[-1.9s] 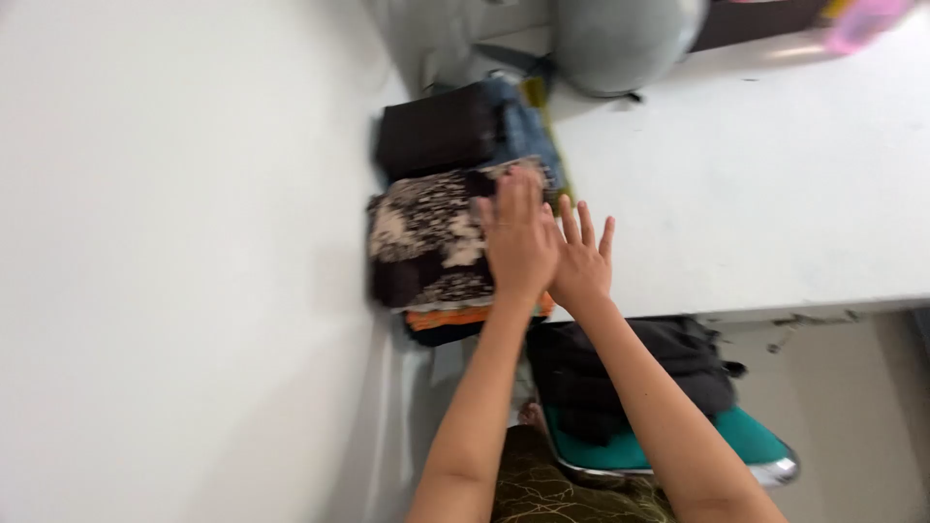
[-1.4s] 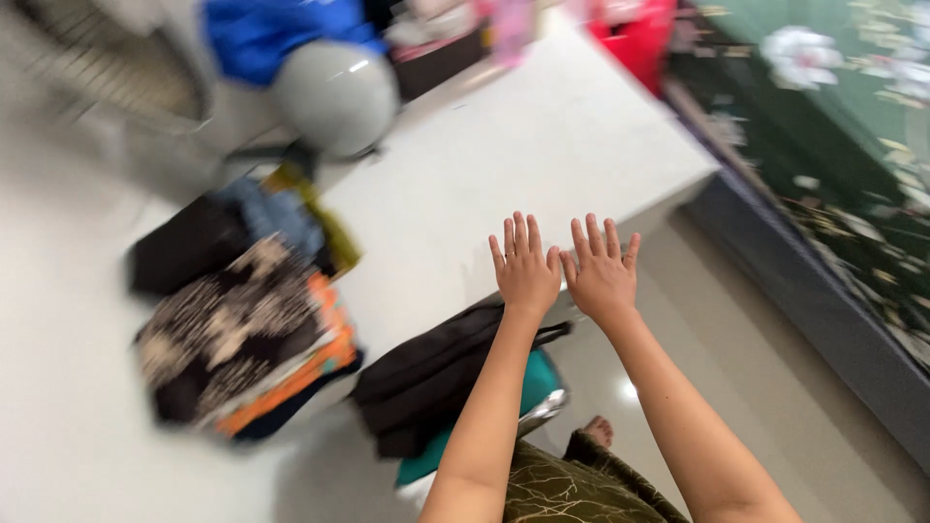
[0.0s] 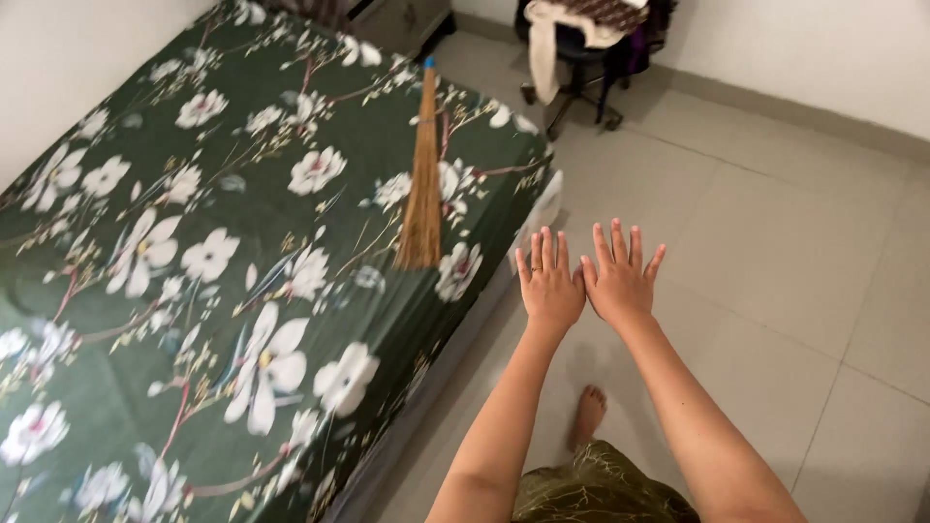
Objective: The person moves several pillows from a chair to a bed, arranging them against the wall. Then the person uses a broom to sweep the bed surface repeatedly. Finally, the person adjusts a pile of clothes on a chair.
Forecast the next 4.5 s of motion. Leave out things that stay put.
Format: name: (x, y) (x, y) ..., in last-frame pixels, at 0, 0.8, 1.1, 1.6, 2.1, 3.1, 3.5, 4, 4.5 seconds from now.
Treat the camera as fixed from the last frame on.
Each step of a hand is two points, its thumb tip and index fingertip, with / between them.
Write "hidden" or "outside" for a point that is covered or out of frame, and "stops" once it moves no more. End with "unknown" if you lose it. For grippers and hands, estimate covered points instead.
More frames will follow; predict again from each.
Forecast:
tan bolster pillow: hidden hidden hidden outside outside outside outside (461, 63) (377, 261)
left hand: (583, 267)/(560, 236) (623, 52)/(600, 28) outside outside outside outside outside outside/(409, 54) (333, 212)/(295, 298)
right hand: (583, 259)/(598, 229) (633, 56)/(649, 35) outside outside outside outside outside (438, 1)/(447, 15) (341, 202)/(364, 210)

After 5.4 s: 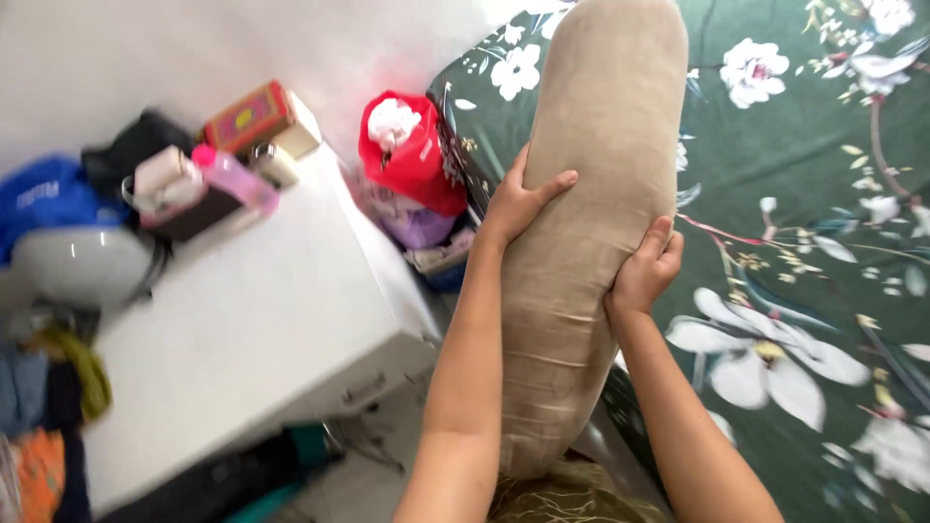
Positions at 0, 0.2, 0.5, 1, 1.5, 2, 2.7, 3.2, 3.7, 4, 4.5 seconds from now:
tan bolster pillow: (590, 232) (570, 167) (598, 123) (606, 82) (598, 81) (593, 75) outside outside outside stops
left hand: (586, 176)/(538, 138) (568, 87)/(535, 71) (610, 27)/(583, 24) outside (583, 41)/(580, 20) (578, 39)/(571, 44) outside outside outside (647, 32)/(657, 5) (719, 212)/(767, 194)
right hand: (668, 222)/(652, 245) (641, 163)/(624, 185) (663, 113)/(644, 133) (658, 87)/(639, 99) (607, 76)/(623, 102) (605, 33)/(619, 71) outside outside outside (641, 51)/(666, 34) (720, 231)/(767, 244)

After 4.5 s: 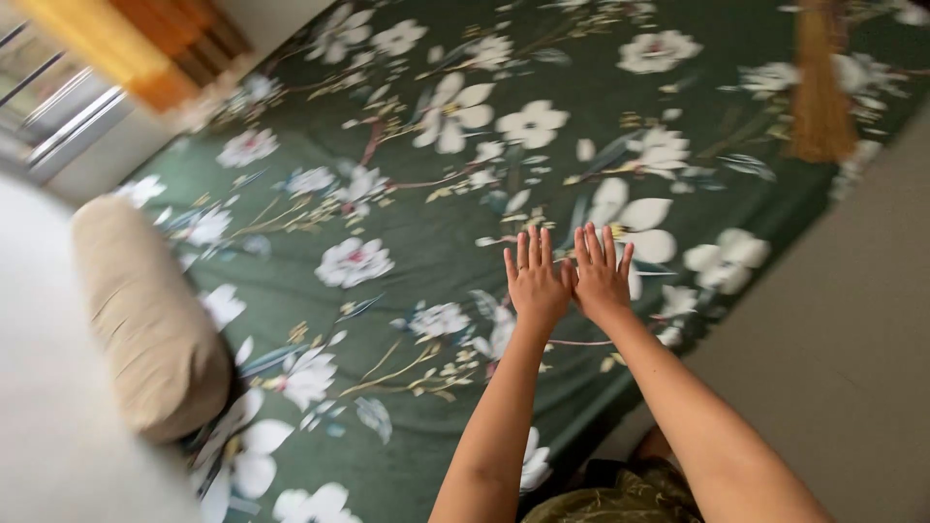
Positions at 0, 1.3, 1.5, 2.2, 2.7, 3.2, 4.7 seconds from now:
left hand: (568, 264)/(544, 232) outside outside outside outside outside outside
right hand: (568, 265)/(577, 231) outside outside outside outside outside outside

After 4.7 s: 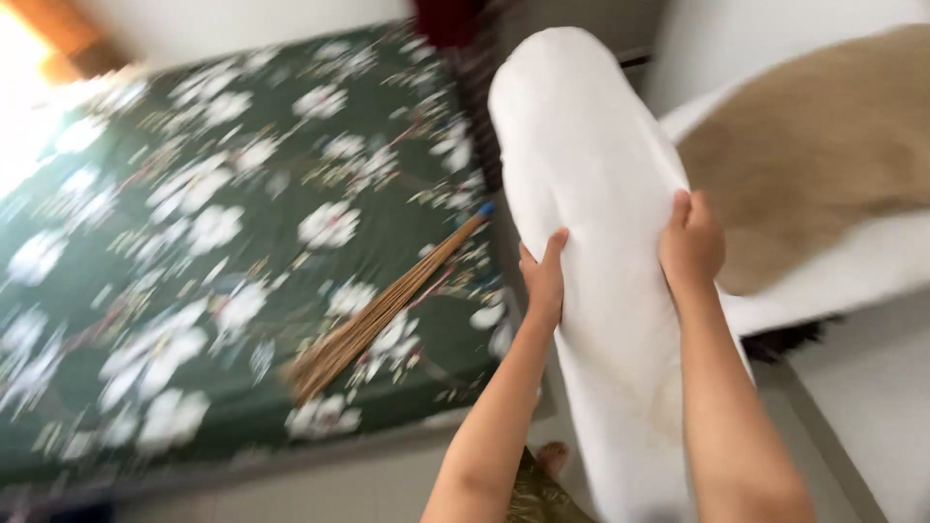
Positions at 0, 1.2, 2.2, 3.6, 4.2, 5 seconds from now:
white bolster pillow: (613, 276) outside outside outside outside outside
left hand: (571, 230)/(528, 238) outside outside outside outside outside
right hand: (686, 192)/(681, 214) (50, 411)/(67, 421) outside outside outside outside

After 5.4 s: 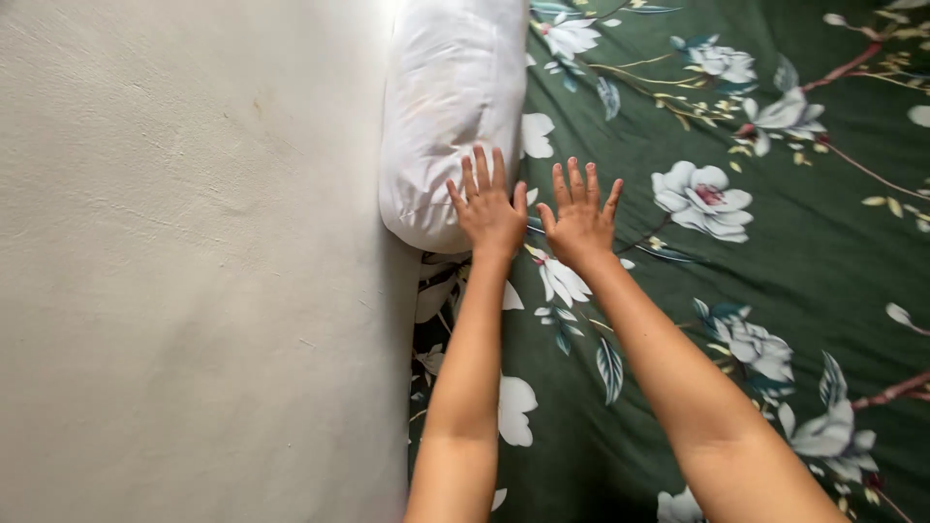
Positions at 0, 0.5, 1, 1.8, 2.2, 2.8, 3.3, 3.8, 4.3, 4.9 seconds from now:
left hand: (524, 187)/(496, 150) outside outside unknown
right hand: (541, 204)/(556, 168) outside outside unknown

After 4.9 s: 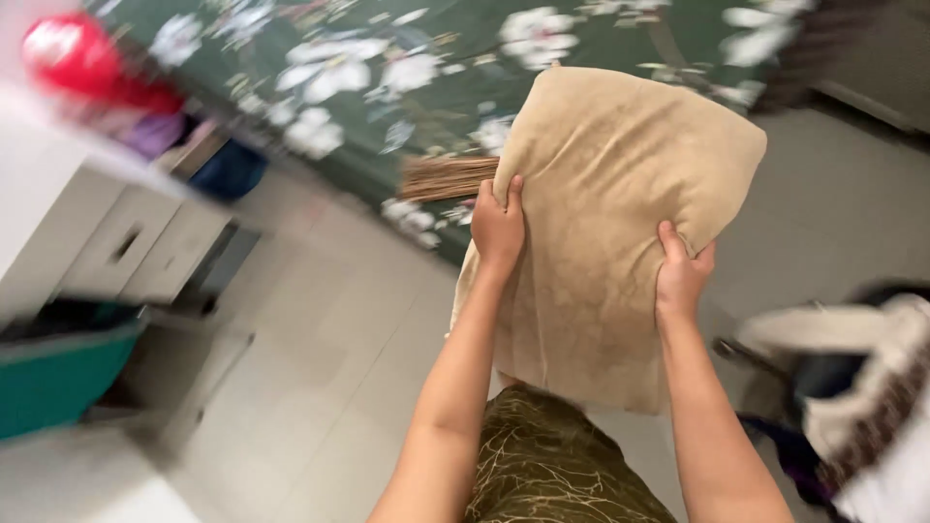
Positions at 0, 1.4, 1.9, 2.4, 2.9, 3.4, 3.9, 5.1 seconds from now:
tan rectangular pillow: (599, 232) (136, 66) outside outside outside outside outside outside
left hand: (517, 178)/(506, 192) (51, 51)/(56, 62) outside outside outside outside outside (243, 24)/outside
right hand: (663, 220)/(696, 212) (125, 20)/(142, 12) outside outside outside outside/(193, 18) outside (256, 38)/(274, 29)

